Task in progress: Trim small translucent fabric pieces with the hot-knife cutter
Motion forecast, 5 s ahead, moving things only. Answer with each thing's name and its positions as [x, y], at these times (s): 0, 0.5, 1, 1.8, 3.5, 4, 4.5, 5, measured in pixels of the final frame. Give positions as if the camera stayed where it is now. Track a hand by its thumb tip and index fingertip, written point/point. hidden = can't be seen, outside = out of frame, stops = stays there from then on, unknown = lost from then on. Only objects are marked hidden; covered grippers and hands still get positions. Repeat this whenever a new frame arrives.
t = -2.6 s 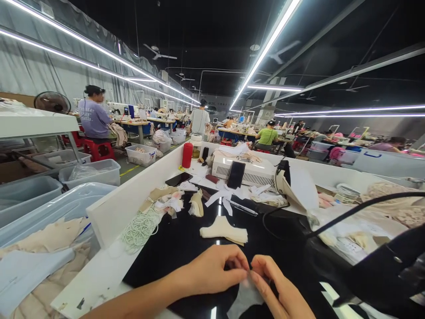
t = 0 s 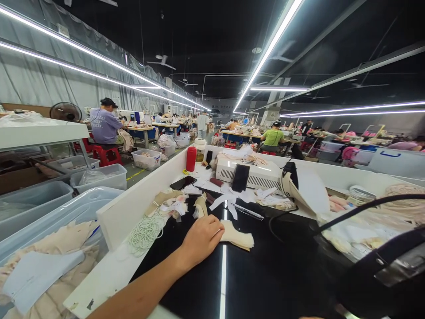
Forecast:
left hand: [222, 230]/[225, 233] [262, 286]/[259, 287] outside outside outside outside outside [323, 313]/outside

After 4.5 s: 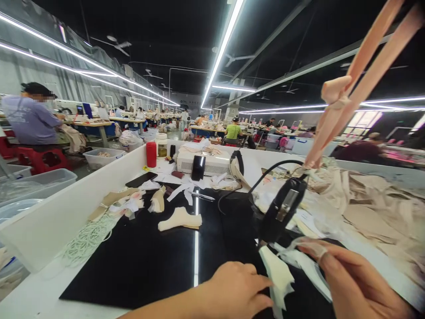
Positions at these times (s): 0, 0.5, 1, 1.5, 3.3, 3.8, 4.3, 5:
translucent fabric piece: [307, 248] [235, 282] [214, 260] [210, 268] [203, 270] [208, 273] [208, 269] [214, 271]
left hand: [274, 305]/[275, 292] [236, 260]/[235, 275] [213, 245]/[208, 250] [214, 253]/[210, 258] [199, 257]/[203, 255] [205, 268]/[207, 265] [205, 266]/[209, 264] [203, 260]/[210, 262]
right hand: [325, 261]/[318, 251] [248, 285]/[241, 294] [224, 252]/[214, 247] [210, 265]/[213, 282] unknown

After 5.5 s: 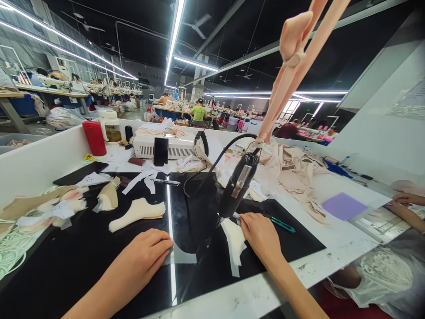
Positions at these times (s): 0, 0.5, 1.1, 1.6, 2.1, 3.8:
translucent fabric piece: [239, 217] [254, 221] [224, 250] [175, 261] [174, 254] [175, 260]
left hand: [167, 249]/[175, 248] [167, 249]/[175, 248] [180, 266]/[185, 254] [181, 251]/[175, 253] [173, 234]/[170, 246] [170, 261]/[169, 266]
right hand: [237, 221]/[239, 217] [254, 205]/[255, 204] [224, 234]/[221, 234] unknown

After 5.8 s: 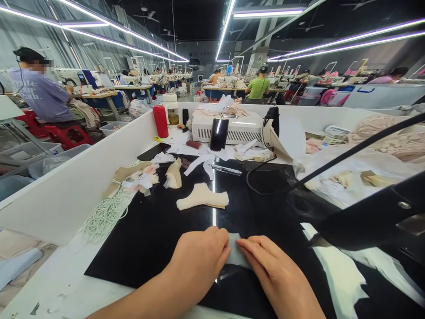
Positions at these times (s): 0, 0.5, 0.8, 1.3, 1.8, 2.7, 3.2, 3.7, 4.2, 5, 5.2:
black hot-knife cutter: [379, 215] [379, 215] [379, 215] [379, 215] [379, 215] [379, 215] [379, 215] [405, 203] [352, 207] [339, 200] [340, 200]
translucent fabric piece: [235, 251] [235, 251] [234, 251] [229, 251] [233, 241] [234, 239] [247, 259] [253, 269] [257, 276] stops
left hand: [223, 247]/[220, 255] [224, 247]/[220, 254] [223, 245]/[220, 252] [212, 234]/[211, 245] [230, 258]/[238, 257] [232, 262]/[238, 249] [235, 256]/[233, 259] [240, 261]/[240, 267] [243, 275]/[245, 269] [243, 272]/[244, 267] [242, 272]/[245, 264]

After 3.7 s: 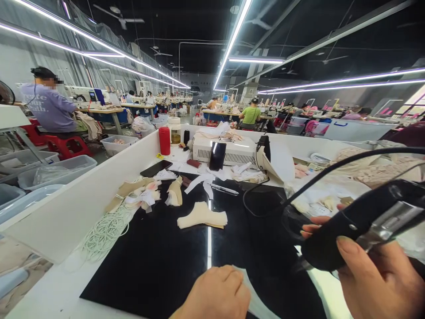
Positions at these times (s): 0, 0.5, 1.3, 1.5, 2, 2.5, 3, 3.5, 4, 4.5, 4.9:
black hot-knife cutter: [365, 226] [312, 223] [310, 218] [311, 219] [304, 218] [302, 215] [389, 270] [395, 274] [397, 275] hidden [293, 259]
translucent fabric piece: [252, 295] [257, 303] [256, 301] [255, 301] [255, 301] [256, 302] [255, 302] [254, 300] [253, 297] [241, 288] [225, 287]
left hand: [240, 286]/[240, 294] [243, 301]/[245, 296] [243, 298]/[244, 293] [242, 298]/[245, 290] [242, 297]/[244, 292] [244, 301]/[245, 295] [252, 318]/[252, 298] [250, 311]/[250, 296] [246, 311]/[248, 293] [225, 269]/[232, 265] [205, 294]/[210, 277]
right hand: [334, 232]/[330, 223] [290, 230]/[295, 214] [277, 225]/[286, 213] [276, 225]/[282, 211] [273, 222]/[280, 212] [272, 224]/[278, 208] [371, 288]/[358, 252] [363, 286]/[353, 254] [374, 294]/[361, 256] [301, 267]/[316, 244] [255, 246]/[271, 225]

